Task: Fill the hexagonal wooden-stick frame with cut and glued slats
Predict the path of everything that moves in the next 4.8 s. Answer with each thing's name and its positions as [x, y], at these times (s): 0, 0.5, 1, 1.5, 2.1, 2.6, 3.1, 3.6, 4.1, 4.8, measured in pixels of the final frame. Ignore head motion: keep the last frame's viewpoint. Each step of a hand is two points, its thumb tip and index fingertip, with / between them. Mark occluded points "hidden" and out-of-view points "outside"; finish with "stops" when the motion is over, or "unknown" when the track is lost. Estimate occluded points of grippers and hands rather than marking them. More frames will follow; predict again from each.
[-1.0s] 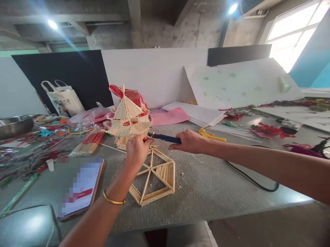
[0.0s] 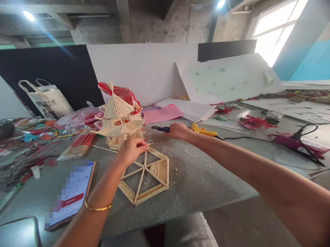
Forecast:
short wooden slat: [147, 145] [155, 179] hidden hidden hidden hidden hidden hidden hidden hidden
left hand: [149, 147]/[147, 149] [154, 179]/[154, 181] [152, 182]/[156, 186] [149, 180]/[151, 181] [150, 180]/[151, 181] [150, 181]/[151, 182] [150, 182]/[151, 183] stops
right hand: [162, 133]/[173, 133] [159, 135]/[166, 131] [158, 137]/[163, 134] [159, 137]/[163, 134] [157, 137]/[159, 135] [158, 139]/[159, 136] [158, 139]/[159, 137] [158, 138]/[159, 136] [154, 143]/[158, 145] [153, 151]/[158, 153]

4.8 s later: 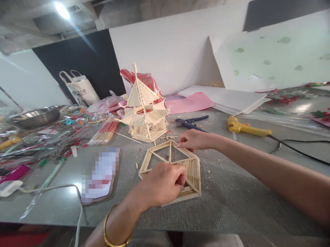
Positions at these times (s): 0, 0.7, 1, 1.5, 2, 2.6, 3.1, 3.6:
hexagonal wooden-stick frame: [170, 167] [170, 167] [170, 167] [170, 167] [170, 167] [170, 167] [172, 167] [181, 159]
short wooden slat: hidden hidden hidden hidden hidden [170, 173] [147, 159] hidden
left hand: [178, 184]/[182, 188] [179, 186]/[183, 190] [179, 187]/[183, 191] [179, 187]/[182, 191] [179, 187]/[182, 190] [173, 164]/[169, 158] [150, 148]/[154, 142] [153, 141]/[150, 140]
right hand: [179, 147]/[185, 150] [178, 148]/[185, 150] [180, 150]/[184, 150] [183, 148]/[184, 151] [184, 148]/[185, 152] [184, 146]/[186, 149] [184, 143]/[180, 144] [197, 133]/[188, 132]

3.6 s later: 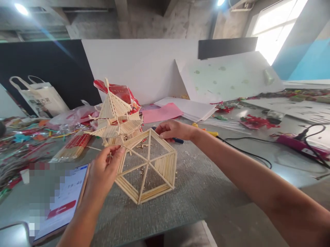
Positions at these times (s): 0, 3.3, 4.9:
hexagonal wooden-stick frame: [148, 164] [142, 158] hidden
yellow hot glue gun: [206, 131] [205, 125] [216, 156]
left hand: [123, 150]/[122, 150] [114, 151]/[113, 150] unknown
right hand: [162, 139]/[156, 139] [206, 132]/[203, 129] [208, 158]/[205, 150]

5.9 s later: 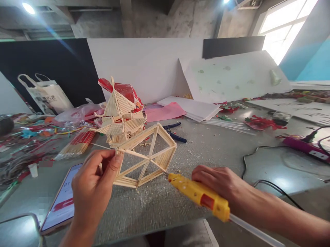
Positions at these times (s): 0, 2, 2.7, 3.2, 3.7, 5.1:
hexagonal wooden-stick frame: [148, 157] hidden [145, 153] [150, 161] [154, 167] [154, 167]
yellow hot glue gun: [199, 195] [161, 198] [163, 206] [208, 120] [188, 133] [184, 163]
right hand: [198, 191]/[200, 191] [169, 197]/[172, 196] [169, 195]/[172, 199] [199, 127]/[203, 129] [185, 139]/[191, 141] [184, 161]/[184, 161]

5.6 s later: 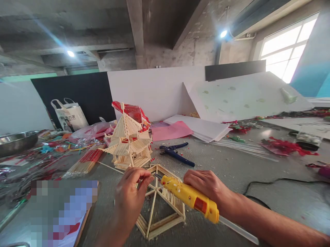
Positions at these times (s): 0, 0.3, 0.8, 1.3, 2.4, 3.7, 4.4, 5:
yellow hot glue gun: [190, 198] [190, 198] [186, 183] [192, 201] [185, 163] hidden [201, 159] [201, 159]
short wooden slat: hidden hidden hidden [150, 166] [161, 181] [168, 207] [171, 213] [171, 214]
left hand: [151, 177]/[151, 177] [151, 179]/[151, 179] [149, 175]/[145, 174] [140, 162]/[140, 160] [163, 177]/[160, 177] [166, 211]/[166, 216] [162, 212]/[166, 220] [164, 213]/[168, 222]
right hand: [188, 193]/[189, 194] [188, 194]/[190, 195] [188, 183]/[188, 184] [193, 193]/[192, 195] [195, 165]/[193, 164] unknown

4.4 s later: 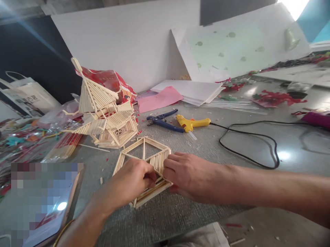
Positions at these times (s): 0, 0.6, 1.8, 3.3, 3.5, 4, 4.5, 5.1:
short wooden slat: [159, 181] [160, 182] [159, 182] [158, 183] [158, 183] [158, 183] [158, 184] [152, 186]
left hand: [150, 183]/[155, 188] [152, 183]/[156, 189] [152, 181]/[157, 187] [148, 183]/[154, 191] [149, 183]/[154, 192] [149, 184]/[154, 193] [149, 184]/[155, 192] [141, 183]/[151, 191]

